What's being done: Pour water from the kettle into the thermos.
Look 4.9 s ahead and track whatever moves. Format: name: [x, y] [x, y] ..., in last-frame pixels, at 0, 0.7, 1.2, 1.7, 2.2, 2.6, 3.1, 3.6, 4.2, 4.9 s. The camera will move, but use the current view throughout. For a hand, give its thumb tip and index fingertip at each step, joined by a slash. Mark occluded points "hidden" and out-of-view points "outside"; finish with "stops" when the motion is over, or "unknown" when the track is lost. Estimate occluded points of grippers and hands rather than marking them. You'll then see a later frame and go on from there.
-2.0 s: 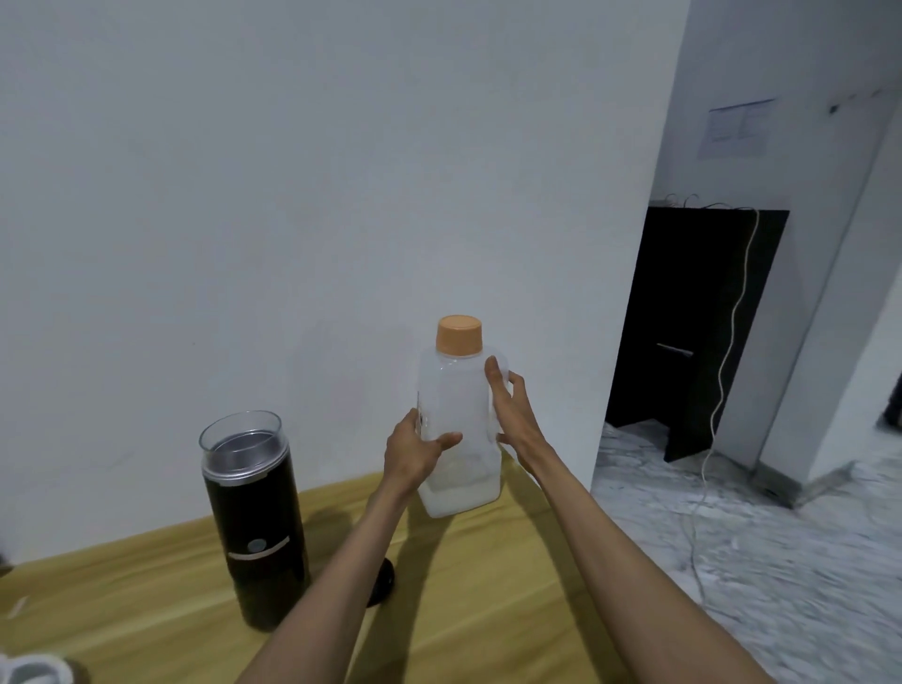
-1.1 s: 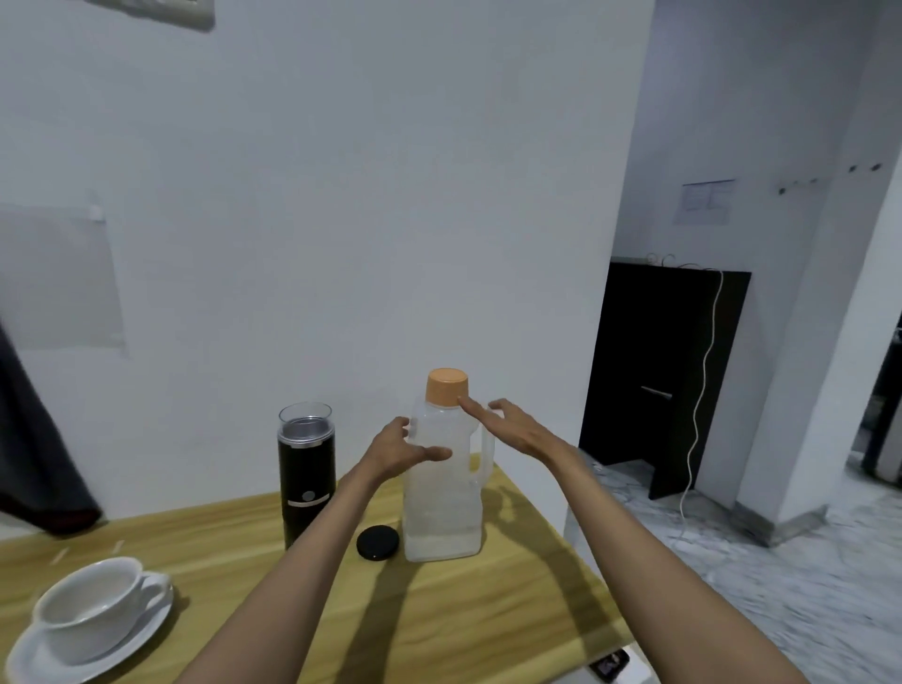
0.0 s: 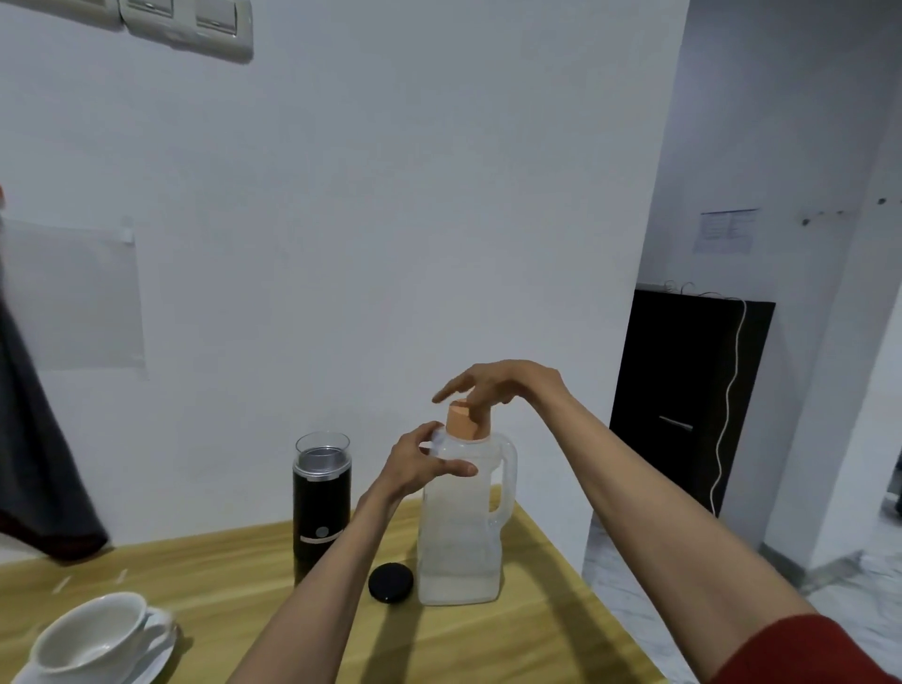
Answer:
translucent plastic water jug: [461, 518] [461, 518] [460, 517] [459, 513] [462, 512] [462, 511] [463, 510] [459, 498] [458, 439] [439, 439]
orange jug cap: [468, 420] [468, 420] [469, 418] [471, 385] [553, 508] [531, 571] [537, 584] stops
left hand: [476, 467]/[445, 427] [475, 467]/[443, 426] [476, 467]/[445, 426] [475, 466]/[442, 425] [475, 469]/[445, 427] [475, 470]/[445, 427] [466, 507]/[429, 468] [459, 501]/[430, 470] [452, 449]/[445, 440] [370, 405]/[421, 420]
right hand: [465, 410]/[436, 399] [445, 410]/[459, 400] [449, 414]/[433, 404] [456, 380]/[449, 369] [542, 510]/[546, 482] [529, 588]/[529, 554] [503, 508]/[504, 497] [480, 451]/[476, 454] [447, 355]/[483, 385] [404, 366]/[446, 387]

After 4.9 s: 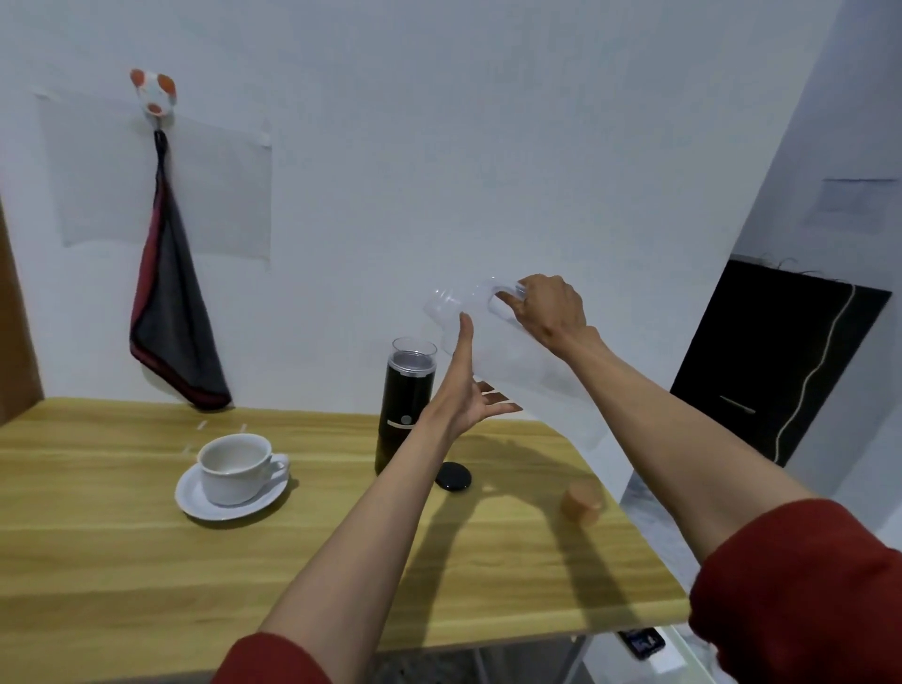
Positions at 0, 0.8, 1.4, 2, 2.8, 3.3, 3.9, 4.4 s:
left hand: [469, 314]/[506, 338] [464, 337]/[508, 366] [463, 334]/[512, 369] [462, 331]/[513, 365] stops
right hand: [498, 287]/[535, 311] [487, 308]/[521, 321] [484, 305]/[523, 314] [481, 303]/[520, 311] stops

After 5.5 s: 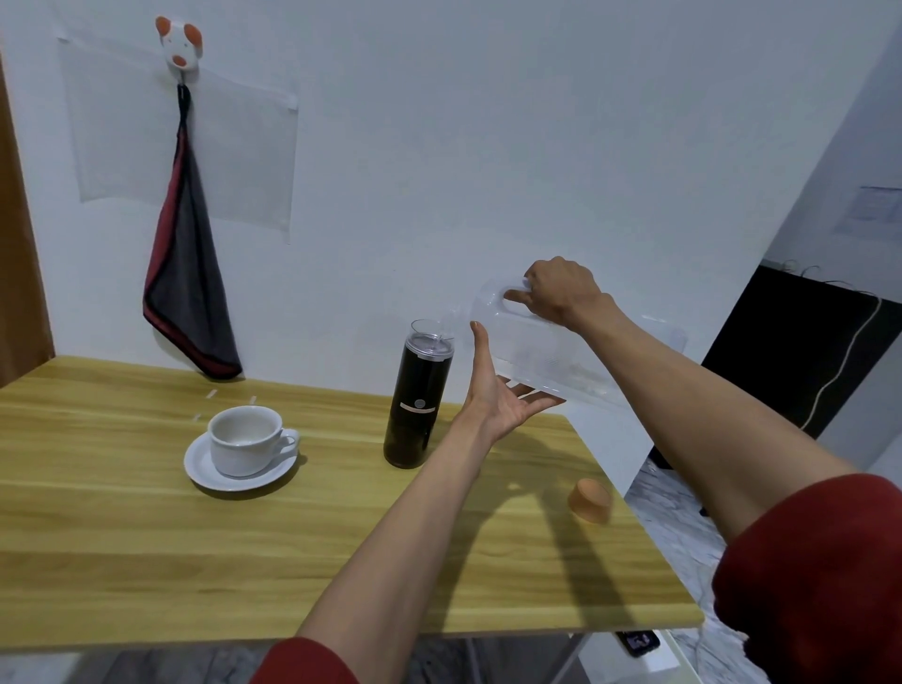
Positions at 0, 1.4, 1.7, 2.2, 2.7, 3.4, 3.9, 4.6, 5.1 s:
translucent plastic water jug: [560, 351] [551, 366] [562, 367] [545, 383] [543, 400] stops
orange jug cap: [591, 499] [591, 499] [591, 499] [591, 499] [591, 499] [593, 497] [630, 346] [572, 328] [572, 329]
left hand: [487, 315]/[535, 354] [509, 310]/[534, 346] [563, 319]/[538, 334] [570, 358]/[525, 344] [566, 373]/[523, 358] stops
right hand: [506, 289]/[545, 295] [533, 291]/[572, 319] [582, 299]/[593, 339] [579, 347]/[574, 374] [577, 360]/[568, 389] [565, 501]/[578, 484] [621, 348]/[633, 330] [540, 318]/[579, 321] [543, 324]/[571, 328]

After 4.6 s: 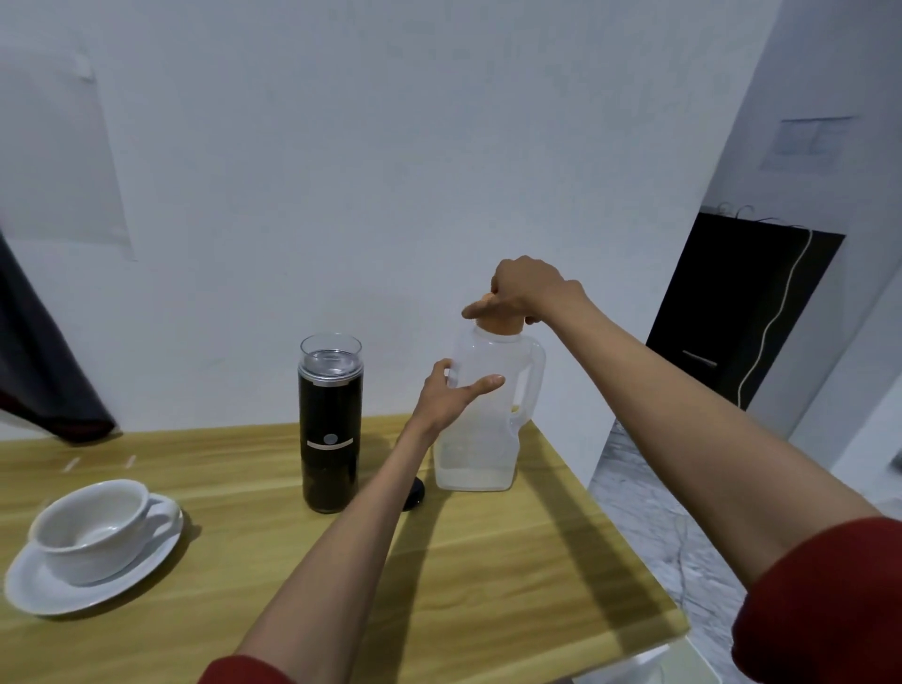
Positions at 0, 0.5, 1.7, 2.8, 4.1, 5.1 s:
translucent plastic water jug: [485, 406] [483, 406] [482, 408] [479, 407] [486, 410] [488, 360]
orange jug cap: [500, 317] [500, 319] [497, 319] hidden [500, 317] [495, 289]
left hand: [500, 375]/[455, 359] [500, 375]/[455, 359] [501, 377]/[450, 351] [507, 380]/[453, 355] [488, 403]/[445, 382] [463, 416]/[443, 374]
right hand: [464, 309]/[509, 306] [467, 316]/[502, 315] [472, 310]/[499, 314] [465, 303]/[501, 328] [538, 349]/[548, 347] [495, 410]/[509, 399]

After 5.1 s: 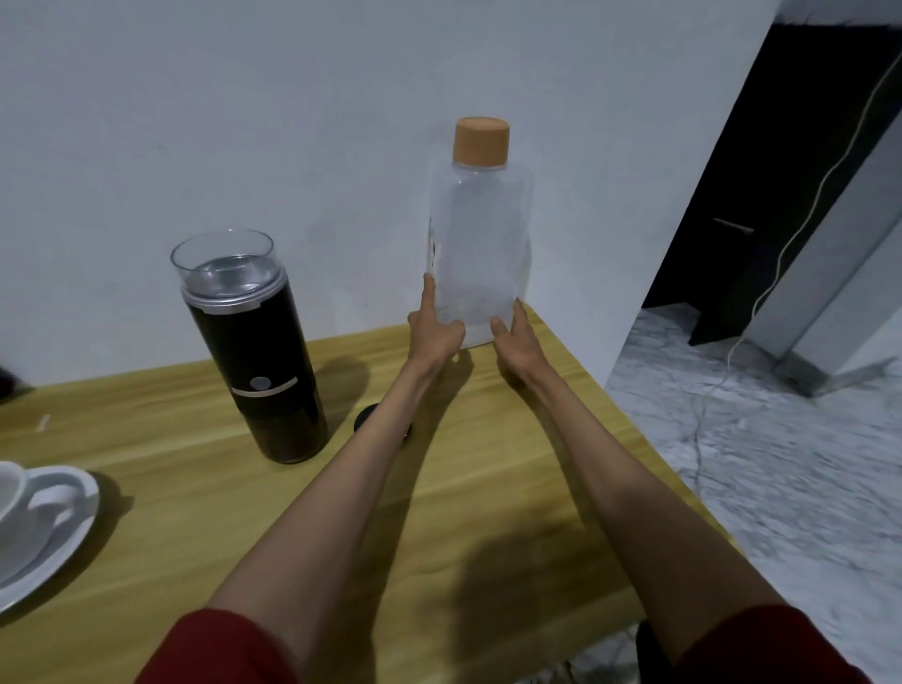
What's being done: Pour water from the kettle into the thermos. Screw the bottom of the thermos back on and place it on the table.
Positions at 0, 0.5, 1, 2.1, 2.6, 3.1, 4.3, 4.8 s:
round black thermos lid: [372, 420] [372, 420] [372, 420] [207, 210] [192, 250] [198, 257] [207, 254] [211, 252]
left hand: [454, 328]/[423, 277] [450, 348]/[427, 307] [368, 453]/[373, 450] [293, 383]/[246, 338] [291, 384]/[248, 344] [292, 384]/[255, 346] [263, 383]/[240, 332] [285, 432]/[245, 357]
right hand: [494, 316]/[512, 299] [486, 342]/[504, 323] [389, 411]/[408, 381] [187, 218]/[193, 179] [158, 257]/[182, 223] [164, 300]/[185, 225] stops

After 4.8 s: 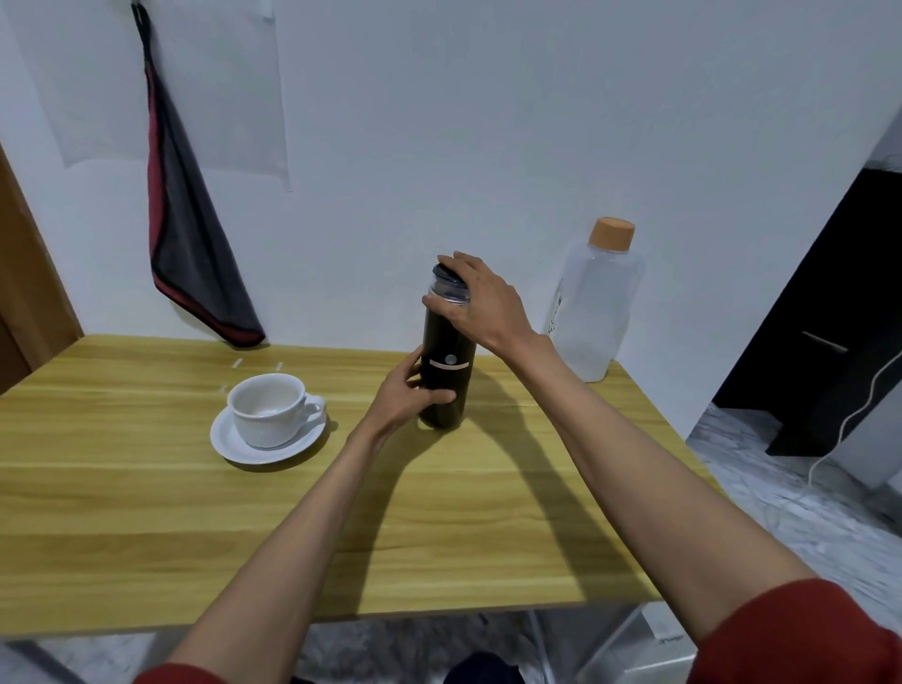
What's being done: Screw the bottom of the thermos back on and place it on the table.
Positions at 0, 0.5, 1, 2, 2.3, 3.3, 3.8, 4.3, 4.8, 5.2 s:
left hand: [453, 397]/[431, 346] [409, 436]/[418, 388] [406, 434]/[422, 387] [413, 431]/[413, 388] [412, 432]/[414, 389] [413, 431]/[409, 385] [415, 430]/[409, 384] [421, 432]/[410, 384] [429, 432]/[411, 385] [429, 432]/[411, 385]
right hand: [428, 295]/[441, 257] [446, 346]/[474, 317] [438, 428]/[451, 407] [440, 426]/[454, 406] [441, 427]/[454, 407] [441, 425]/[455, 407] [447, 424]/[461, 396] stops

